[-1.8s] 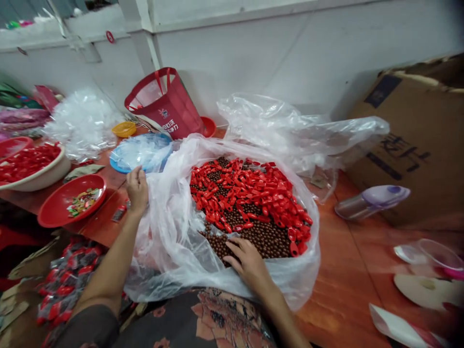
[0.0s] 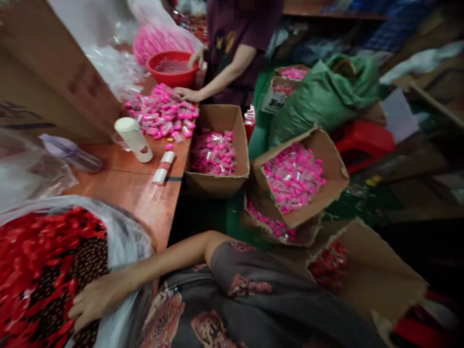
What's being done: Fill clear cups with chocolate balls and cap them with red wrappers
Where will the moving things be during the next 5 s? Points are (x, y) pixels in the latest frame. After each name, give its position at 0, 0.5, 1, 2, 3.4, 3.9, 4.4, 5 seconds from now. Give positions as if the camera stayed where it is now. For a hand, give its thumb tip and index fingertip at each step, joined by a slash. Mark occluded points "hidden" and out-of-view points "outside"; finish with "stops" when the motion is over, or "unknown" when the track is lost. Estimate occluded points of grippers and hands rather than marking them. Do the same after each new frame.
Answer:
clear plastic cup: hidden hidden (50, 315) (66, 315) (85, 276) (71, 282) outside outside

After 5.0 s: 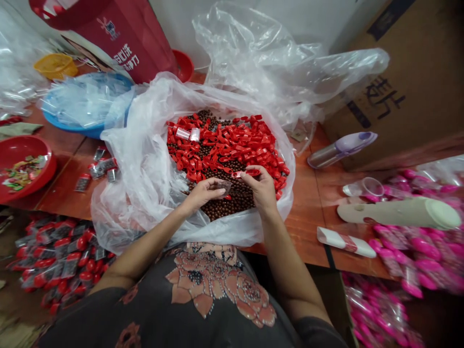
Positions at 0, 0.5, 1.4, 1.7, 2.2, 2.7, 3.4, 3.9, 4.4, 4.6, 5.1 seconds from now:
clear plastic cup: (223, 188) (223, 190) (221, 202) (221, 200) (223, 206) (215, 203) (186, 206) (180, 210) hidden hidden hidden
red plastic cap: (238, 175) (230, 185) (230, 192) (225, 191) (226, 195) (218, 192) (187, 195) (180, 199) hidden hidden hidden
left hand: (227, 191)/(228, 184) (230, 192)/(232, 184) (226, 189)/(231, 186) (221, 182)/(230, 190) (219, 184)/(229, 183) (218, 181)/(226, 182) (182, 184)/(198, 182) (169, 191)/(187, 186) unknown
right hand: (243, 173)/(246, 169) (237, 189)/(230, 182) (236, 190)/(237, 183) (219, 204)/(223, 183) (216, 211)/(224, 190) (211, 212)/(216, 185) (184, 212)/(184, 189) (179, 216)/(177, 190) (185, 213)/(175, 204) (200, 198)/(194, 199) (236, 188)/(234, 181)

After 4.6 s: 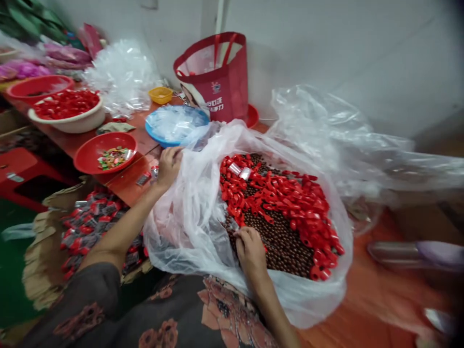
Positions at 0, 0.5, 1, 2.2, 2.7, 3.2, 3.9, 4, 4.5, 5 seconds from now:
clear plastic cup: (245, 173) (250, 173) (250, 176) (277, 232) (289, 239) (280, 242) (268, 244) (267, 244) (262, 244) (258, 238)
red plastic cap: hidden (279, 239) (294, 254) (313, 259) (323, 270) (307, 258) (282, 244) (281, 244) (271, 245) (271, 245)
left hand: (185, 156)/(186, 152) (250, 178)/(254, 170) (249, 178)/(253, 172) (284, 238)/(282, 232) (286, 243)/(289, 237) (280, 250)/(280, 240) (274, 252)/(278, 242) (273, 252)/(277, 241) (272, 254)/(274, 240) (268, 250)/(270, 239)
right hand: (238, 235)/(232, 233) (279, 242)/(277, 232) (287, 249)/(289, 248) (314, 271)/(320, 256) (322, 269)/(345, 261) (317, 259)/(321, 253) (289, 252)/(284, 242) (286, 254)/(281, 242) (279, 253)/(272, 245) (287, 244)/(279, 237)

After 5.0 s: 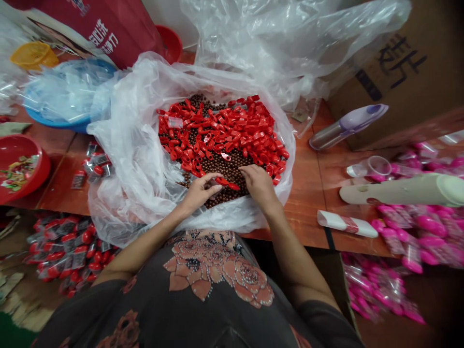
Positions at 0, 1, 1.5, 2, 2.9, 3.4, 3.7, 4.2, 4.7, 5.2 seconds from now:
clear plastic cup: (213, 183) (217, 182) (210, 181) (211, 184) (217, 190) (219, 191) (220, 190) (214, 185) (217, 187) (217, 188)
red plastic cap: (225, 183) (228, 176) (223, 168) (217, 177) (222, 185) (225, 185) (222, 180) stops
left hand: (222, 188)/(223, 177) (221, 189)/(222, 175) (210, 180)/(212, 172) (216, 186)/(220, 174) (220, 194)/(227, 182) (224, 193)/(229, 179) (221, 188)/(222, 172) (220, 186)/(221, 172) (222, 189)/(216, 165) (220, 191)/(214, 168)
right hand: (240, 174)/(234, 172) (235, 172)/(228, 169) (225, 172)/(222, 165) (227, 183)/(216, 173) (230, 191)/(221, 183) (231, 189)/(228, 180) (219, 196)/(222, 176) (231, 181)/(233, 168) (216, 196)/(222, 168) (220, 194)/(220, 171)

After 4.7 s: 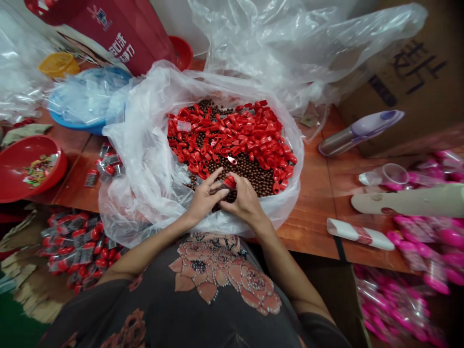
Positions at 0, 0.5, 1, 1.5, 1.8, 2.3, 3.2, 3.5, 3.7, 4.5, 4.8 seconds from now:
clear plastic cup: (223, 189) (223, 190) (223, 192) (219, 200) (218, 201) (180, 197) hidden hidden hidden hidden hidden
red plastic cap: (229, 182) (229, 182) (229, 186) (221, 189) (218, 191) (179, 186) hidden hidden hidden hidden hidden
bunch of filled red-capped cups: (108, 163) (108, 163) (108, 163) (108, 163) (108, 163) (108, 163) (103, 179) (72, 219) (73, 246) hidden hidden
left hand: (228, 191)/(223, 168) (226, 193)/(221, 170) (225, 196)/(223, 174) (220, 176)/(230, 180) (218, 181)/(225, 180) (171, 174)/(193, 176) (118, 176)/(118, 170) (89, 212)/(88, 207) (72, 231)/(69, 224) (84, 190)/(85, 184) (65, 212)/(63, 210)
right hand: (222, 198)/(229, 171) (225, 196)/(227, 173) (234, 189)/(228, 180) (216, 206)/(218, 180) (213, 206)/(214, 186) (200, 208)/(201, 177) (191, 210)/(188, 199) (190, 212)/(189, 200) (191, 212)/(189, 200) (191, 210)/(189, 200) (190, 209)/(185, 201)

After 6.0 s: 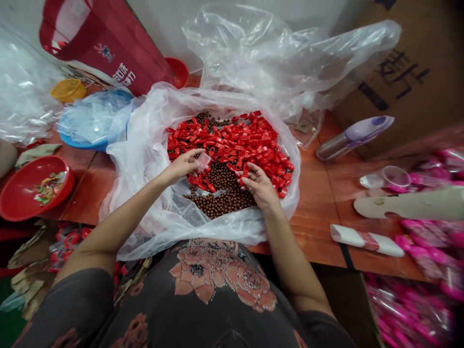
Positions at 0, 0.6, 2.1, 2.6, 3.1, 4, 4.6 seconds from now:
clear plastic cup: (203, 160) (213, 174) (240, 183) (250, 184) (237, 188) (227, 198) (225, 204)
red plastic cap: (244, 178) (256, 190) (262, 186) (270, 185) (248, 184) (233, 188) (226, 194)
left hand: (201, 164)/(205, 150) (215, 178)/(217, 169) (238, 187)/(241, 185) (248, 188)/(248, 181) (239, 193)/(244, 185) (230, 180)/(238, 178) (224, 183)/(229, 178)
right hand: (243, 178)/(247, 164) (254, 191)/(261, 176) (264, 192)/(267, 178) (270, 188)/(271, 177) (252, 190)/(248, 179) (243, 188)/(244, 174) (217, 204)/(223, 191)

